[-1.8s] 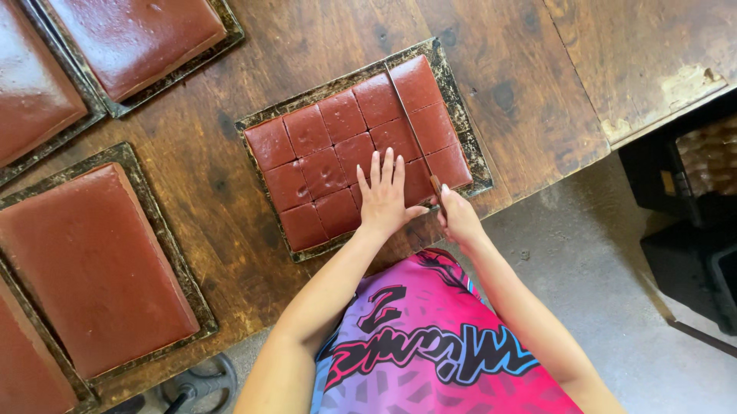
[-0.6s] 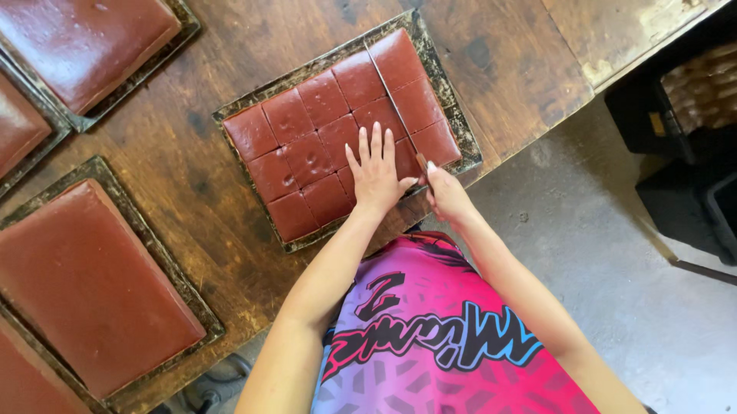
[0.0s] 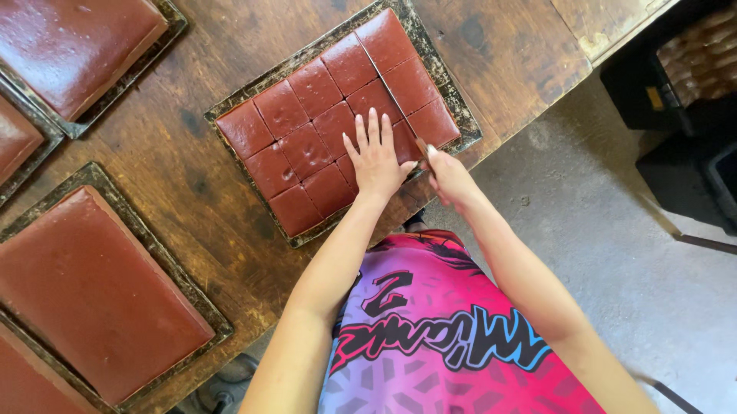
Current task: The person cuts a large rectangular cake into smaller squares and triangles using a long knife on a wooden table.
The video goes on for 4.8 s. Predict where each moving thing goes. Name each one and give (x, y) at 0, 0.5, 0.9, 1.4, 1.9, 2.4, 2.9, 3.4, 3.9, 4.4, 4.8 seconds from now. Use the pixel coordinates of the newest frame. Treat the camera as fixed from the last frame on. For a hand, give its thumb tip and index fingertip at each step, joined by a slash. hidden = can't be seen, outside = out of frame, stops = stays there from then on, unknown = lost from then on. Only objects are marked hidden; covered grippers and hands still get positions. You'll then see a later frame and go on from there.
long knife with wooden handle: (398, 107) (410, 126) (435, 171) (480, 248) (468, 21) (443, 34) (393, 132) (399, 146) (401, 163) stops
sliced chocolate cake on baking tray: (340, 122) (340, 122) (340, 122) (340, 122) (340, 122) (325, 97) (251, 126) (247, 126) (241, 126) stops
left hand: (412, 167)/(383, 114) (415, 171)/(386, 116) (414, 168)/(383, 117) (417, 168)/(382, 115) (397, 199)/(394, 160) (399, 196)/(379, 179) (375, 179)/(372, 188) (388, 169)/(380, 171) (384, 178)/(377, 179) (385, 176)/(378, 177) (367, 160)/(373, 171)
right hand: (433, 147)/(425, 169) (439, 161)/(431, 181) (462, 204)/(453, 224) (524, 295)/(504, 310) (468, 62)/(473, 66) (445, 59)/(451, 59) (450, 174)/(444, 180) (458, 165)/(448, 184) (456, 178)/(446, 197) (455, 180)/(446, 199) (450, 181)/(449, 199)

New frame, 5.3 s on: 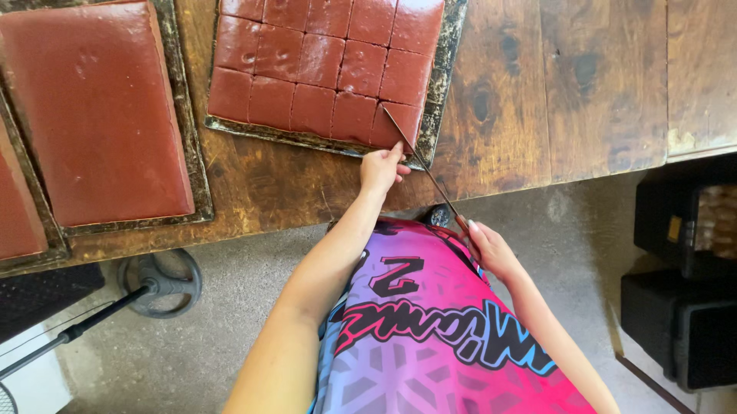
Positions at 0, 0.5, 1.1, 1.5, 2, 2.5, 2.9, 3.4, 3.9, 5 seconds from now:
long knife with wooden handle: (432, 178) (422, 167) (427, 173) (451, 204) (517, 216) (543, 256) (529, 238) (538, 245) (464, 220) (452, 232)
sliced chocolate cake on baking tray: (322, 62) (322, 62) (322, 62) (322, 62) (322, 62) (358, 31) (352, 50) (387, 73) (418, 98) (415, 95)
left hand: (400, 142)/(403, 159) (398, 144)/(403, 159) (395, 141)/(400, 156) (397, 141)/(402, 155) (324, 17)/outside outside outside (322, 128)/(291, 146) (413, 211)/(402, 214) (444, 196)/(440, 212)
right hand: (472, 225)/(462, 240) (458, 209)/(451, 224) (466, 219)/(456, 219) (508, 265)/(496, 280) (531, 278)/(516, 279) (509, 312)/(512, 303) (501, 300)/(503, 291) (503, 298)/(504, 289) (474, 281)/(450, 281) (465, 284)/(448, 289)

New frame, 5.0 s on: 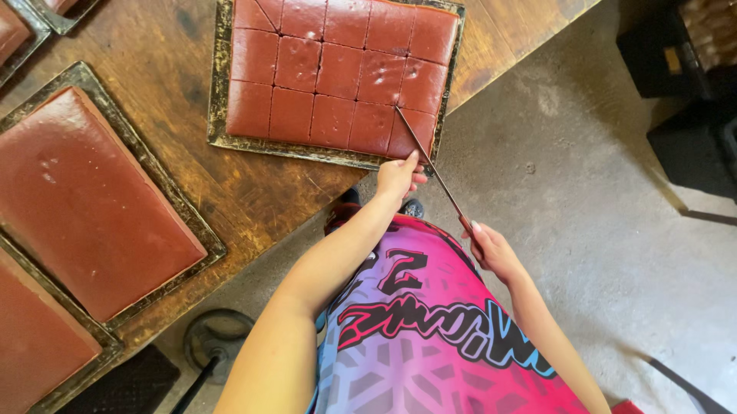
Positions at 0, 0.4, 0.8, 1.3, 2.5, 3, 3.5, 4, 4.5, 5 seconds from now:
long knife with wooden handle: (441, 183) (438, 179) (448, 195) (450, 200) (510, 292) (473, 244) (496, 160) (313, 170) (313, 169) (319, 171)
sliced chocolate cake on baking tray: (339, 71) (339, 71) (339, 71) (339, 71) (295, 87) (294, 97) (297, 97) (271, 110) stops
left hand: (416, 152)/(421, 169) (415, 152)/(421, 168) (417, 154)/(421, 170) (413, 152)/(418, 167) (304, 213)/(302, 222) (241, 210)/(233, 206) (261, 204)/(254, 206) (292, 191)/(262, 160) (299, 190)/(268, 159) (278, 166)/(246, 148)
right hand: (477, 226)/(464, 239) (476, 225)/(465, 239) (485, 238)/(473, 253) (488, 247)/(476, 262) (503, 295)/(503, 309) (481, 256)/(476, 250) (483, 190)/(486, 190) (371, 195)/(366, 210) (369, 190)/(364, 205) (371, 191)/(372, 207)

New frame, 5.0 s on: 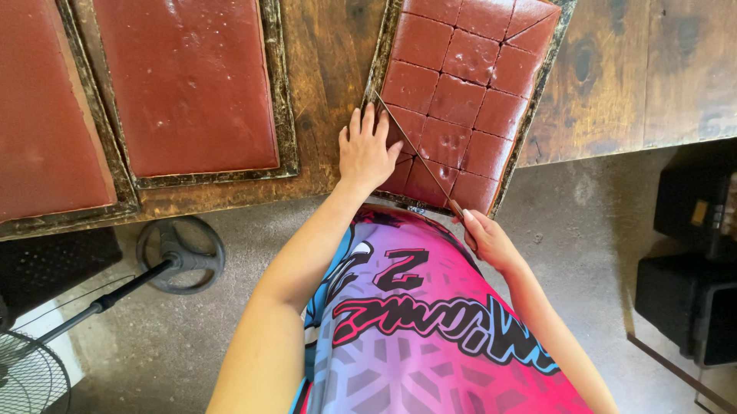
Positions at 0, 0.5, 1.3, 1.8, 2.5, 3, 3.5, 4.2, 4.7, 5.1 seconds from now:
long knife with wooden handle: (427, 168) (424, 162) (422, 163) (429, 177) (442, 201) (438, 204) (469, 254) (463, 138) (457, 126) (447, 113)
left hand: (400, 144)/(383, 111) (401, 145)/(381, 109) (398, 144)/(379, 108) (396, 144)/(380, 108) (410, 163)/(401, 121) (419, 195)/(436, 178) (419, 194)/(437, 176) (455, 173)/(452, 127) (456, 162)/(446, 116) (450, 156)/(442, 110)
right hand: (467, 213)/(454, 225) (463, 210)/(452, 222) (463, 213)/(453, 228) (472, 232)/(459, 242) (471, 239)/(461, 253) (472, 244)/(468, 261) (517, 312)/(505, 322) (504, 188)/(487, 201) (503, 172)/(487, 191) (494, 162)/(480, 178)

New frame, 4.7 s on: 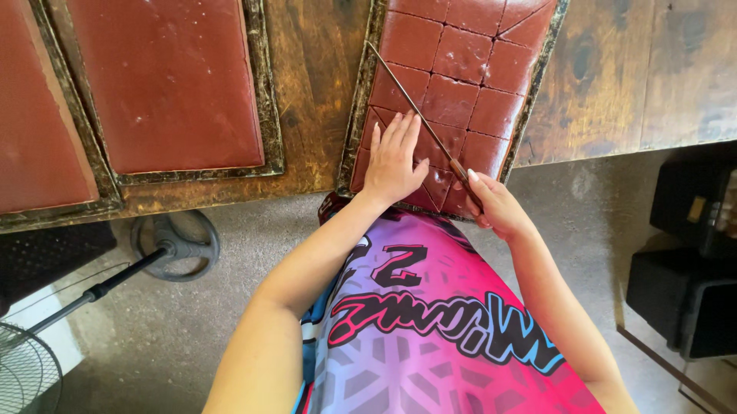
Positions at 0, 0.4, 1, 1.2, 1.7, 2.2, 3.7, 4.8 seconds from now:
long knife with wooden handle: (427, 125) (419, 111) (427, 120) (432, 126) (430, 125) (452, 163) (499, 258) (443, 85)
left hand: (426, 162)/(415, 115) (420, 156)/(411, 109) (407, 105)/(381, 67) (403, 103)/(381, 66) (401, 101)/(381, 61) (394, 101)/(374, 63) (457, 193)/(459, 191) (447, 108)/(424, 64)
right hand: (473, 173)/(458, 191) (465, 162)/(452, 178) (470, 167)/(459, 185) (472, 170)/(463, 188) (472, 176)/(462, 192) (490, 207)/(480, 222) (543, 313)/(528, 318) (488, 132)/(472, 151)

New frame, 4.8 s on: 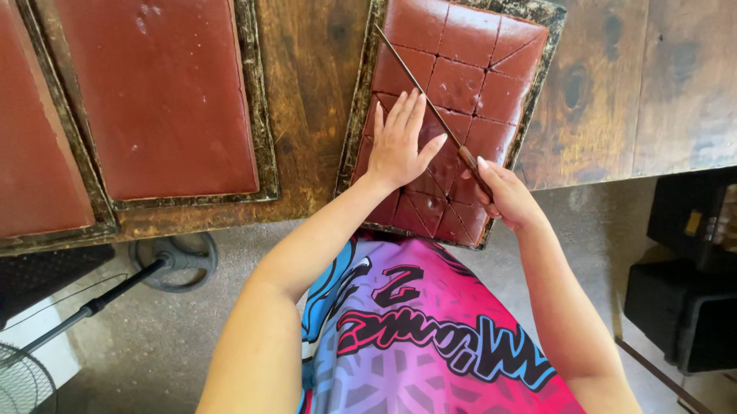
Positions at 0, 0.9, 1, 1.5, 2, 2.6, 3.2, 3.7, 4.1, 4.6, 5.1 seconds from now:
long knife with wooden handle: (436, 114) (437, 109) (425, 100) (442, 129) (456, 151) (489, 209) (523, 273) (550, 262) (476, 96) (444, 73) (418, 47)
left hand: (441, 138)/(418, 95) (406, 115)/(380, 73) (406, 104)/(381, 62) (400, 92)/(377, 57) (399, 86)/(376, 50) (399, 88)/(376, 50) (473, 227)/(488, 195) (462, 179)/(468, 138) (397, 54)/(392, 14) (394, 27)/outside (397, 28)/outside
right hand: (482, 161)/(467, 179) (483, 159)/(468, 178) (473, 151)/(461, 170) (484, 174)/(474, 192) (499, 199)/(486, 215) (523, 246)/(512, 260) (547, 303)/(532, 312) (588, 315)/(562, 323) (523, 150)/(507, 170) (491, 127)/(477, 148) (461, 96)/(452, 120)

